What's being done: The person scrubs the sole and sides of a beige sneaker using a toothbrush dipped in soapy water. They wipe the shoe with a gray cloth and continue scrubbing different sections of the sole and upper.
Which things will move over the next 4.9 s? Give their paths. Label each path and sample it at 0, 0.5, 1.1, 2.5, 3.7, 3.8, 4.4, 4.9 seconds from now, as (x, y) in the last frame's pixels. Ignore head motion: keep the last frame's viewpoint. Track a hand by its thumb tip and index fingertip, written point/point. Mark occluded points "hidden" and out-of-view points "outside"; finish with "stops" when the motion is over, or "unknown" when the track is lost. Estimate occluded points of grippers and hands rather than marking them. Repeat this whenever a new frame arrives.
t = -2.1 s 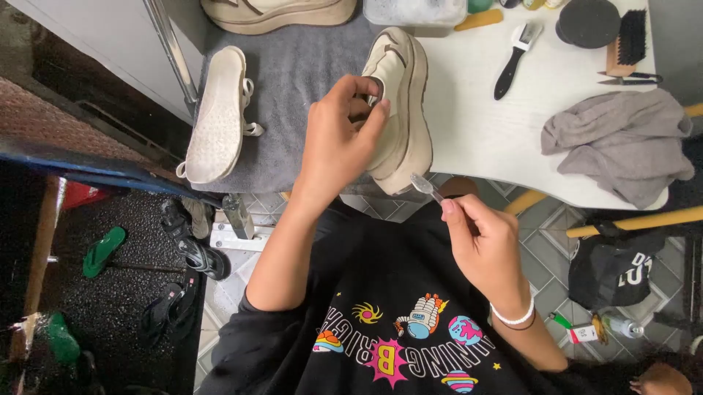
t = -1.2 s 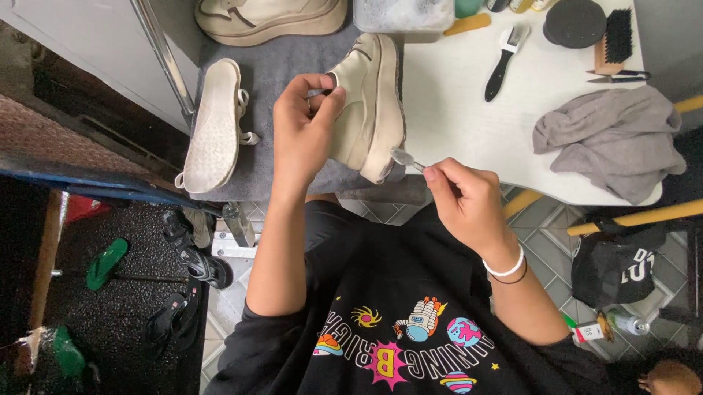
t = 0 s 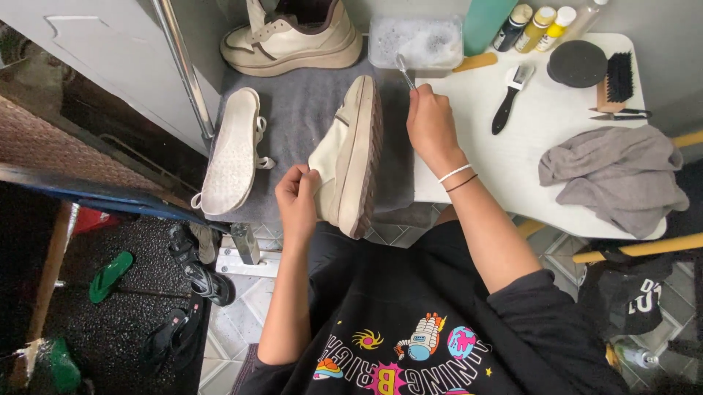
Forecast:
clear toothbrush: (409, 79) (399, 87) (398, 82) (421, 138) (353, 215) (364, 190) (397, 166) (372, 148)
left hand: (310, 173)/(316, 180) (312, 176)/(316, 190) (313, 178)/(316, 192) (334, 147)/(326, 167) (309, 148)/(311, 167) (309, 149)/(311, 167) (311, 150)/(314, 166) (314, 151)/(317, 166)
right hand: (419, 90)/(416, 104) (410, 95)/(409, 110) (410, 95)/(402, 110) (440, 153)/(430, 140) (364, 223)/(360, 219) (375, 207)/(370, 202) (405, 186)/(397, 180) (384, 167)/(373, 163)

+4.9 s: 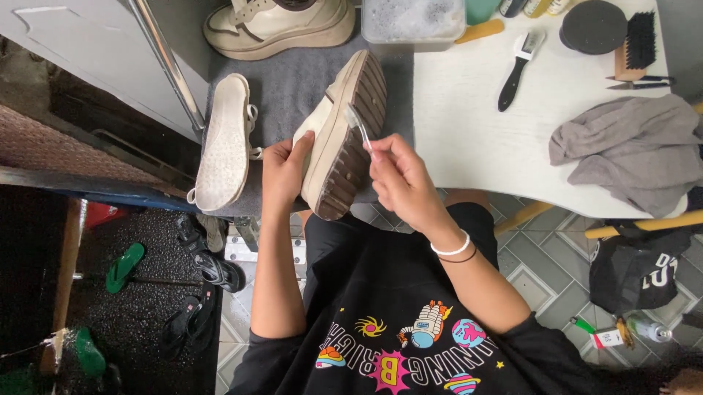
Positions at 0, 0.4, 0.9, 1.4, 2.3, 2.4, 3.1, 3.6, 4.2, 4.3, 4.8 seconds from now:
clear toothbrush: (365, 136) (385, 135) (367, 155) (370, 164) (367, 179) (368, 179) (360, 188) (358, 192) (371, 196) (375, 194) (356, 192)
right hand: (378, 156)/(366, 152) (399, 152)/(392, 143) (379, 167)/(374, 166) (378, 188)/(375, 188) (374, 202)/(368, 202) (374, 202)/(370, 204) (371, 209)/(364, 210) (369, 213)/(362, 215) (384, 209)/(380, 212) (389, 211)/(386, 213) (368, 207)/(364, 208)

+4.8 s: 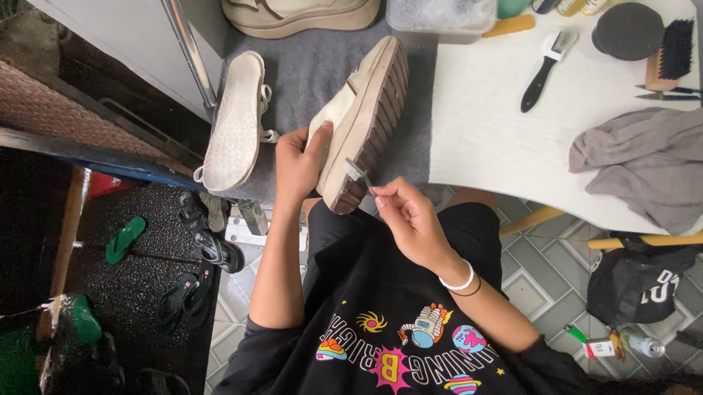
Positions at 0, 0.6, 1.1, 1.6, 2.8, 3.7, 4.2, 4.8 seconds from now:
beige sneaker: (359, 124) (359, 123) (358, 123) (369, 125) (382, 130) (381, 126) (381, 118) (384, 115)
clear toothbrush: (368, 183) (367, 194) (370, 185) (417, 150) (472, 132) outside (430, 129) (424, 135)
left hand: (325, 129)/(328, 146) (323, 127)/(327, 145) (324, 128)/(328, 146) (339, 124)/(333, 155) (357, 138)/(334, 171) (361, 130)/(315, 164) (357, 129)/(335, 171) (362, 126)/(342, 171)
right hand: (379, 199)/(375, 200) (378, 211)/(371, 210) (378, 207)/(373, 205) (434, 167)/(425, 160) (483, 153)/(478, 140) (502, 1)/outside (454, 141)/(437, 125) (447, 143)/(437, 147)

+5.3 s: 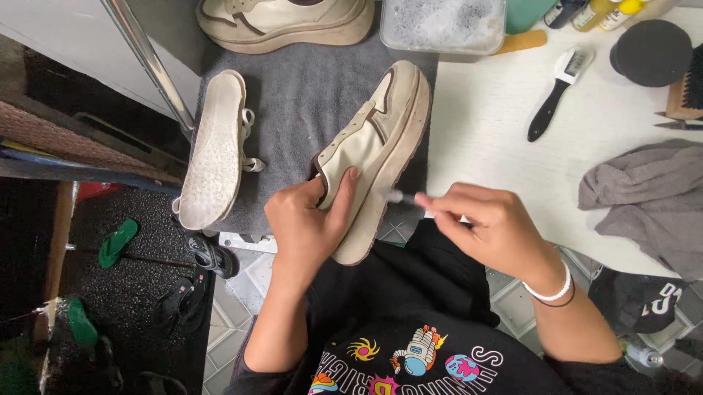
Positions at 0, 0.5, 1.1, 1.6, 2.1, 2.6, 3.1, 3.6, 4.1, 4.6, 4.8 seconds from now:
clear toothbrush: (412, 200) (413, 196) (411, 208) (411, 206) (421, 193) (423, 191) (415, 198) (414, 194) (406, 212) (415, 183) (408, 211)
right hand: (438, 200)/(430, 205) (430, 200)/(419, 206) (424, 205)/(413, 222) (427, 206)/(415, 219) (437, 196)/(425, 207) (437, 194)/(427, 208) (432, 200)/(424, 216) (432, 195)/(421, 210) (419, 207)/(409, 219) (431, 187)/(423, 204) (422, 217)/(419, 235)

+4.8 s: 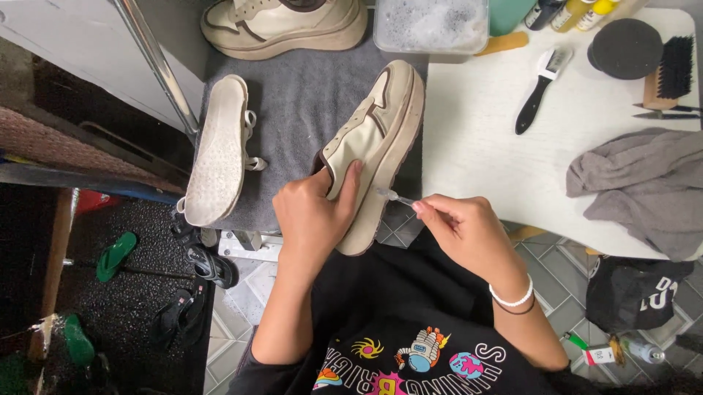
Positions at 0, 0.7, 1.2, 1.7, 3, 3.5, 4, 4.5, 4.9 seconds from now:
clear toothbrush: (406, 201) (416, 179) (408, 191) (412, 194) (400, 210) (402, 208) (416, 175) (402, 194) (400, 204)
right hand: (420, 205)/(418, 223) (429, 184)/(428, 204) (424, 196)/(422, 215) (424, 193)/(424, 215) (419, 205)/(420, 224) (416, 209)/(418, 226) (431, 178)/(431, 196) (415, 197)/(416, 218) (412, 207)/(415, 224)

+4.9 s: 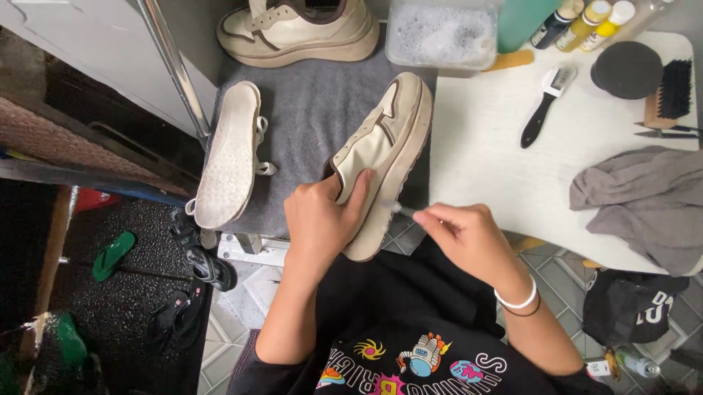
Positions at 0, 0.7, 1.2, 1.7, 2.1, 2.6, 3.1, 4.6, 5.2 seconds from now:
clear toothbrush: (409, 212) (421, 186) (414, 206) (420, 186) (422, 196) (397, 236) (416, 205) (395, 239) (417, 188)
right hand: (420, 215)/(423, 232) (433, 190)/(434, 211) (431, 207)/(434, 229) (433, 190)/(431, 211) (435, 205)/(429, 222) (419, 241)/(420, 256) (431, 210)/(429, 229) (411, 238)/(412, 254) (427, 193)/(425, 208)

